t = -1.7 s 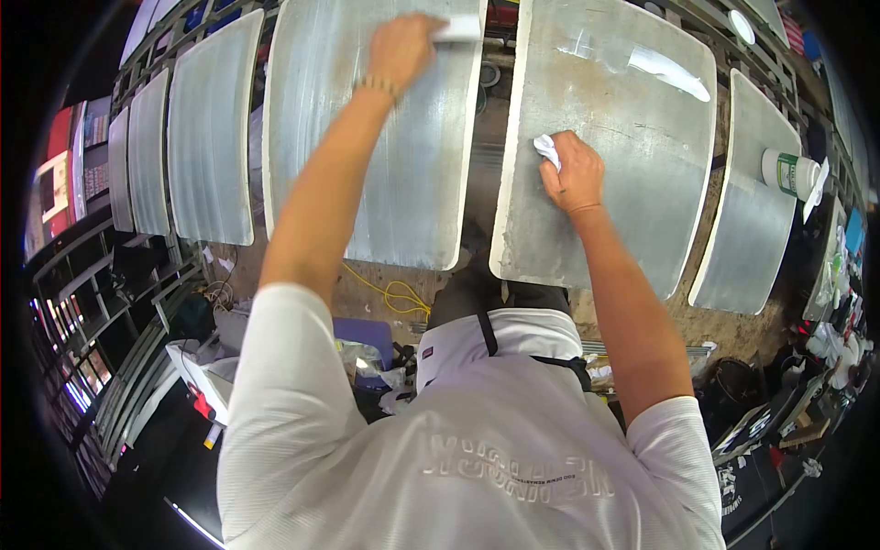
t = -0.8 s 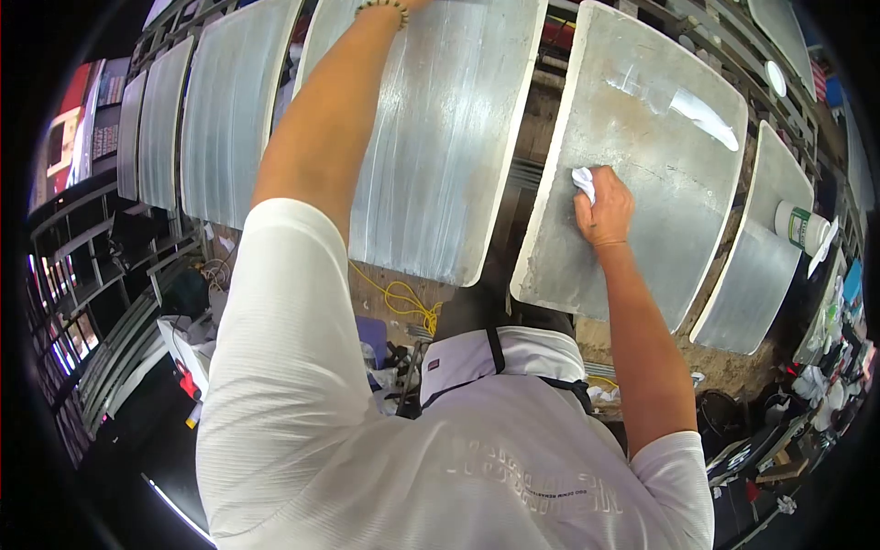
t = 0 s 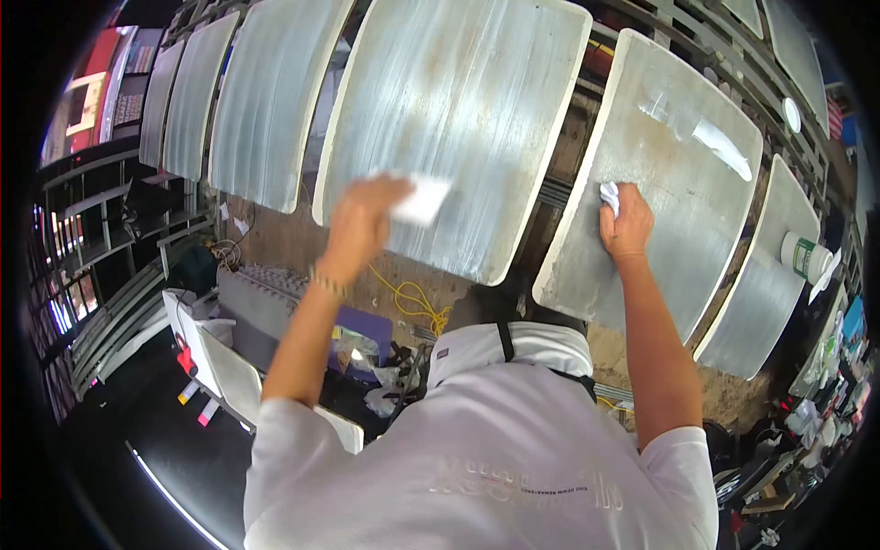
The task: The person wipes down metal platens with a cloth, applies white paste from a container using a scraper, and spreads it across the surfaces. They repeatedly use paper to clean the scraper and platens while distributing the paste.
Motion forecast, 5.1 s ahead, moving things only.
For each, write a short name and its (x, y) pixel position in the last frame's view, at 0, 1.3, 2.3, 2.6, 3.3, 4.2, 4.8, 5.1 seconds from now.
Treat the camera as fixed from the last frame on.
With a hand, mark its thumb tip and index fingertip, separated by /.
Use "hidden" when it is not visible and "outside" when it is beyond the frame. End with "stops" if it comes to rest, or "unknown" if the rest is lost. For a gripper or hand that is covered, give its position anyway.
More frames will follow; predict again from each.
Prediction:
white rectangular scraper card: (419, 199) (339, 307) (266, 310) (234, 310) (211, 270) (734, 310) (786, 195) (740, 275)
crumpled white cloth: (609, 197) (613, 188) (399, 257) (329, 228) (467, 293) (738, 304) (745, 272) (745, 272)
left hand: (377, 205)/(409, 185) (334, 304)/(346, 283) (285, 319)/(282, 298) (256, 318)/(252, 301) (242, 251)/(248, 235) (678, 241)/(689, 232) (728, 155)/(732, 152) (666, 238)/(680, 230)
right hand: (608, 199)/(615, 187) (613, 193)/(617, 182) (401, 242)/(399, 235) (331, 215)/(329, 210) (457, 272)/(461, 262) (735, 294)/(731, 296) (747, 259)/(747, 271) (745, 259)/(746, 272)

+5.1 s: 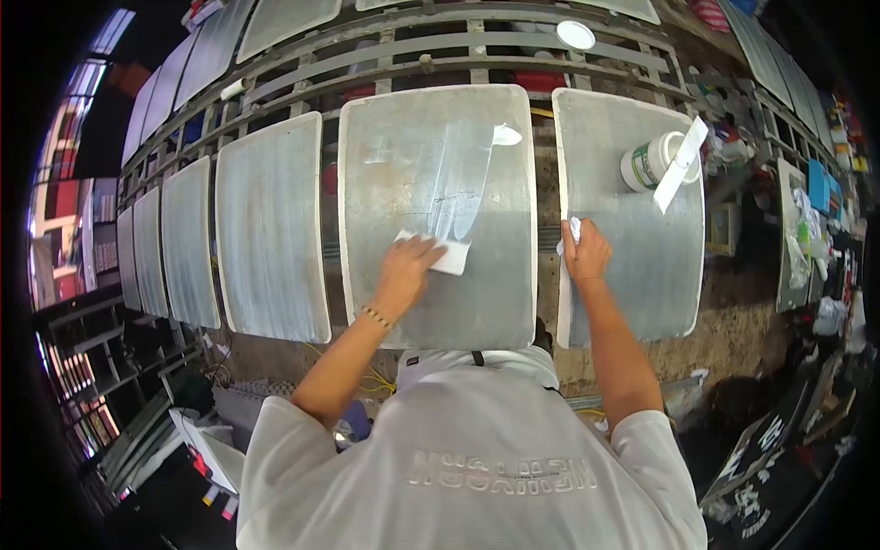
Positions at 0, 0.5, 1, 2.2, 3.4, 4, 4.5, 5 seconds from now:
white rectangular scraper card: (437, 253) (395, 134) (398, 108) (428, 298) (446, 314) stops
crumpled white cloth: (573, 230) (573, 233) (573, 232) (614, 287) hidden hidden hidden hidden
white paste tub with green label: (657, 162) (657, 162) (657, 162) (657, 162) (664, 159) (615, 181) (588, 188) (538, 168)
long flat white spatula: (681, 164) (681, 164) (681, 164) (681, 164) (685, 150) (635, 200) (557, 218) (429, 205)
left hand: (418, 254)/(435, 239) (386, 152)/(400, 131) (378, 114)/(394, 102) (426, 311)/(433, 291) (648, 181)/(639, 175) (593, 226)/(604, 207) (501, 221)/(507, 218) (402, 239)/(403, 228)
right hand: (562, 218)/(578, 229) (564, 221)/(577, 231) (565, 222)/(577, 231) (615, 267)/(611, 271) (649, 181)/(667, 145) (626, 200)/(633, 153) (602, 204)/(603, 155) (556, 194)/(553, 139)

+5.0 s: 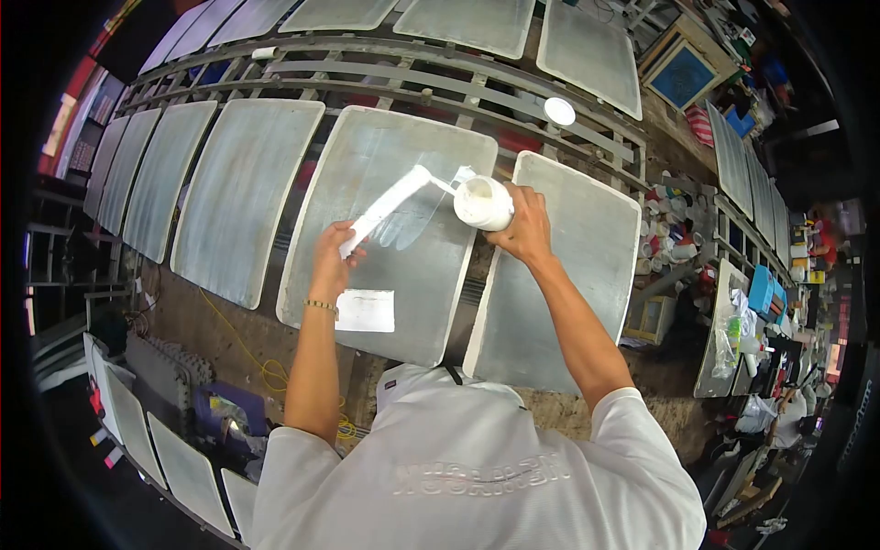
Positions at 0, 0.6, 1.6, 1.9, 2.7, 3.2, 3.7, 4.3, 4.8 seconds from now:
white paste tub with green label: (484, 203) (498, 208) (533, 240) (552, 253) (615, 272) (617, 253) (648, 272) (656, 298) (658, 305)
long flat white spatula: (385, 206) (357, 175) (453, 219) (545, 241) (564, 286) (519, 236) (568, 239) (577, 246) (550, 246)
left hand: (353, 229)/(357, 222) (347, 205)/(343, 194) (405, 221)/(411, 222) (543, 255)/(542, 247) (551, 289)/(553, 293) (507, 250)/(511, 248) (577, 269)/(574, 259) (577, 271)/(580, 259) (545, 247)/(535, 247)
right hand: (494, 231)/(504, 184) (484, 238)/(518, 196) (536, 267)/(560, 224) (562, 279)/(578, 236) (622, 292)/(637, 256) (620, 279)/(638, 242) (639, 295)/(665, 265) (644, 319)/(672, 292) (645, 325)/(672, 301)

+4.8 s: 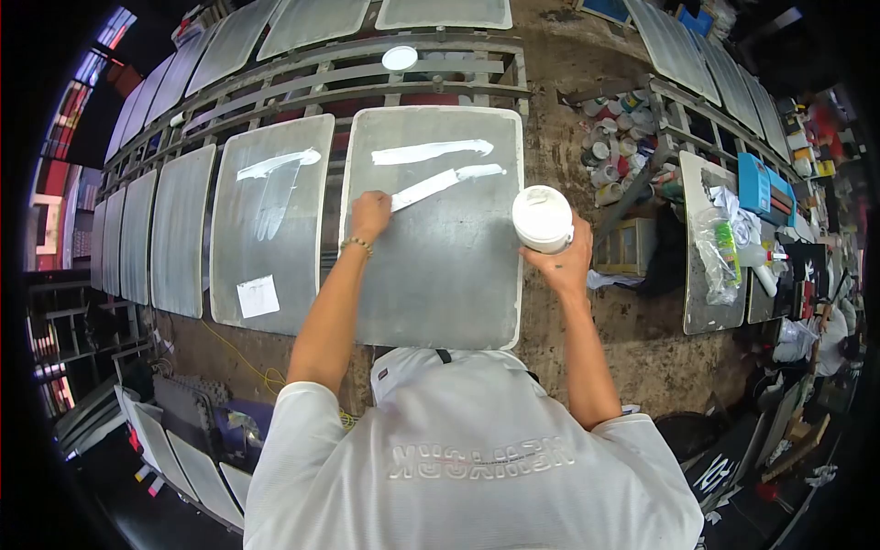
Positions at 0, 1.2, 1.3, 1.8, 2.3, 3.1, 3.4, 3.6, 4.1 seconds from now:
crumpled white cloth: hidden hidden hidden hidden hidden hidden (520, 230) (532, 255) (556, 356)
white paste tub with green label: (543, 219) (502, 221) (499, 222) (496, 222) (489, 211) stops
long flat white spatula: (421, 191) (377, 202) (374, 217) (377, 210) (314, 232) (494, 217) (497, 223) stops
left hand: (389, 193)/(385, 197) (364, 238)/(368, 217) (365, 254)/(369, 233) (350, 229)/(352, 229) (293, 256)/(300, 253) (469, 250)/(461, 232) (465, 245)/(457, 228) (414, 256)/(410, 243) (261, 319)/(249, 311)
right hand: (526, 249)/(564, 208) (490, 251)/(523, 204) (487, 253)/(518, 205) (478, 251)/(512, 208) (468, 236)/(504, 199) (464, 246)/(510, 196) (474, 247)/(524, 204) (503, 252)/(531, 227) (556, 326)/(553, 327)

